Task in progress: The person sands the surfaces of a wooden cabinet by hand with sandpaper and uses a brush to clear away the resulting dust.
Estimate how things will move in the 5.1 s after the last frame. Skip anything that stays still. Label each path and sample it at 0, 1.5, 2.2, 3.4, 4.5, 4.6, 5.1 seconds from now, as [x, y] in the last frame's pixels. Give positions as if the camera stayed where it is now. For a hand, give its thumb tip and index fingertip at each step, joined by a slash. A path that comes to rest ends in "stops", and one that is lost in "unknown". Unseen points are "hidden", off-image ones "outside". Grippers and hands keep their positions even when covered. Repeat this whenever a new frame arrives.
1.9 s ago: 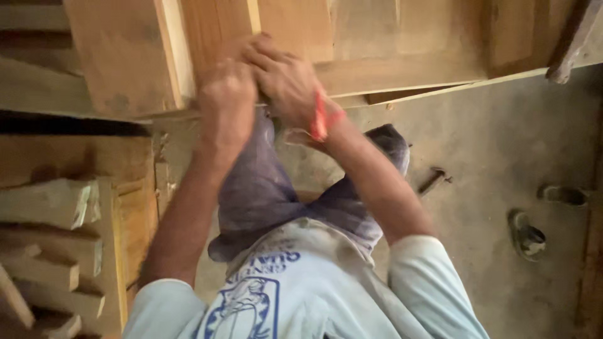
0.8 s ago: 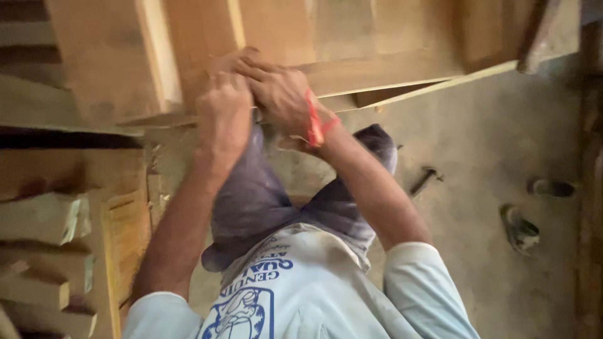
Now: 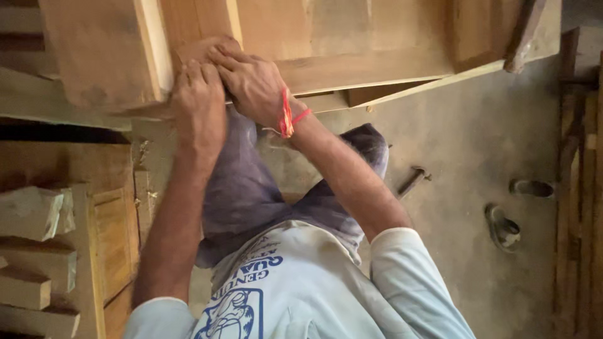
brown sandpaper piece: [207, 52] [340, 44] [393, 48] [238, 48] [216, 45] [250, 45] [308, 37]
left hand: [213, 86]/[205, 65] [328, 77]/[328, 68] [383, 74]/[379, 63] [241, 81]/[241, 75] [225, 77]/[224, 67] [263, 78]/[264, 72] [306, 81]/[310, 68]
right hand: [228, 91]/[213, 61] [341, 80]/[333, 59] [386, 81]/[384, 64] [241, 118]/[221, 102] [244, 82]/[229, 55] [282, 81]/[268, 53] [322, 74]/[313, 59]

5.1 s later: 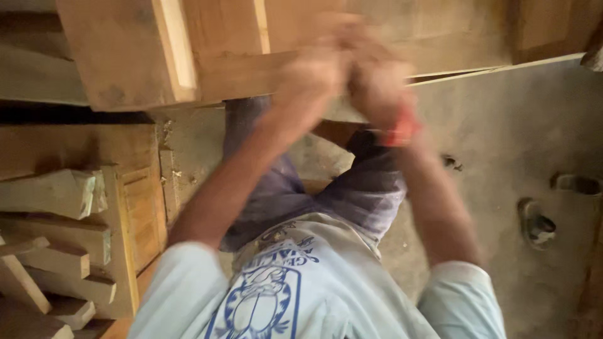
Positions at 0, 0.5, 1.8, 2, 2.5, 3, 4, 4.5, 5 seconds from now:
brown sandpaper piece: [332, 26] [366, 21] [338, 32] [229, 45] [457, 27] [243, 41] [283, 65] [417, 190] [403, 178]
left hand: [327, 74]/[332, 61] [361, 62]/[363, 61] [331, 77]/[329, 76] [231, 94]/[231, 78] [443, 63]/[452, 49] [243, 83]/[241, 65] [272, 96]/[272, 69] [351, 96]/[364, 54] [341, 100]/[348, 58]
right hand: [345, 68]/[335, 51] [382, 69]/[379, 44] [347, 70]/[345, 50] [254, 89]/[246, 68] [450, 59]/[457, 40] [266, 83]/[255, 56] [297, 96]/[290, 76] [424, 199]/[415, 202] [415, 184]/[405, 182]

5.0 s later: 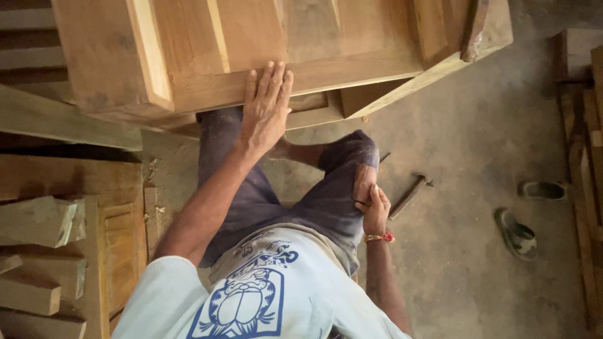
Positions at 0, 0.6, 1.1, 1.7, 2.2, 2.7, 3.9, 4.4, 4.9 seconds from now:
brown sandpaper piece: [365, 183] [364, 183] [364, 183] [364, 182] [364, 182] [328, 171] [277, 177] [253, 149] [177, 110]
left hand: [290, 108]/[288, 71] [236, 114]/[215, 77] [239, 117]/[217, 83] [239, 119]/[216, 85] [244, 123]/[219, 87] [283, 176]/[265, 141] [280, 190]/[280, 165] [250, 172]/[224, 131] [97, 42]/[44, 7]
right hand: [375, 186]/[367, 186] [377, 184]/[368, 188] [377, 184]/[368, 189] [376, 183]/[368, 184] [376, 184]/[368, 188] [341, 172]/[334, 171] [274, 187]/[277, 186] [260, 167]/[256, 145] [196, 134]/[168, 113]

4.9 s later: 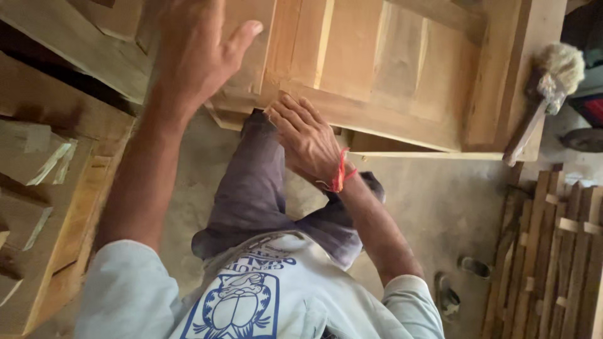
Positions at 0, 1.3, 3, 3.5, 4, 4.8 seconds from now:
brown sandpaper piece: [277, 109] [295, 30] [416, 94] [434, 9] [436, 118] [458, 127]
left hand: [258, 26]/outside [280, 30]/outside outside outside outside outside
right hand: [282, 137]/[269, 110] [306, 54]/[301, 25] [397, 117]/[415, 90] [419, 21]/[437, 3] [417, 138]/[436, 114] [436, 136]/[460, 120]

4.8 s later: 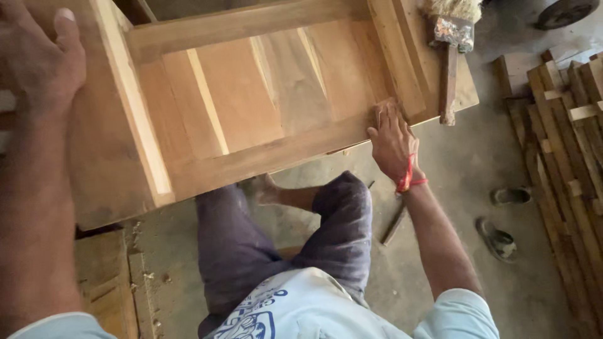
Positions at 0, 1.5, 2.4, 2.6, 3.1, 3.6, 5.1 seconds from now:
brown sandpaper piece: [384, 111] [359, 37] [379, 68] [390, 111] [351, 2] [373, 60] [392, 107]
left hand: [62, 28]/outside [58, 10]/outside [59, 13]/outside [53, 25]/outside [57, 15]/outside [52, 35]/outside [55, 29]/[12, 8]
right hand: [369, 130]/[383, 103] [347, 54]/[358, 29] [368, 89]/[378, 63] [376, 134]/[386, 107] [341, 20]/outside [367, 81]/[367, 53] [383, 127]/[395, 98]

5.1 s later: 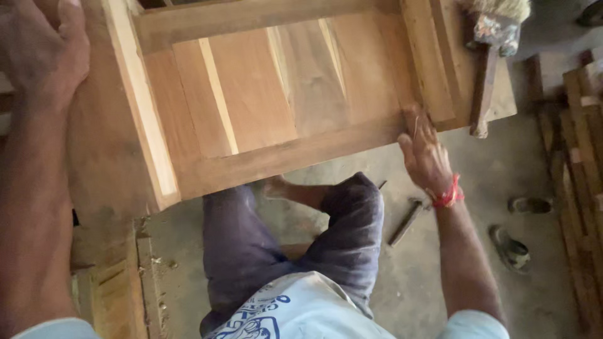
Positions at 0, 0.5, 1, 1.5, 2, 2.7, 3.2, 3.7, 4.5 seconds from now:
brown sandpaper piece: [415, 117] outside [395, 55] [402, 65] [397, 51] [391, 32] [405, 81] hidden hidden
left hand: [65, 21]/outside [63, 3]/outside [56, 19]/outside outside [59, 14]/outside [55, 18]/outside outside/[52, 27] [64, 5]/outside outside
right hand: [403, 138]/[419, 107] [373, 17]/outside [391, 81]/[393, 48] [388, 88]/[397, 57] [376, 14]/outside [388, 67]/[397, 39] [392, 109]/[398, 79] outside outside

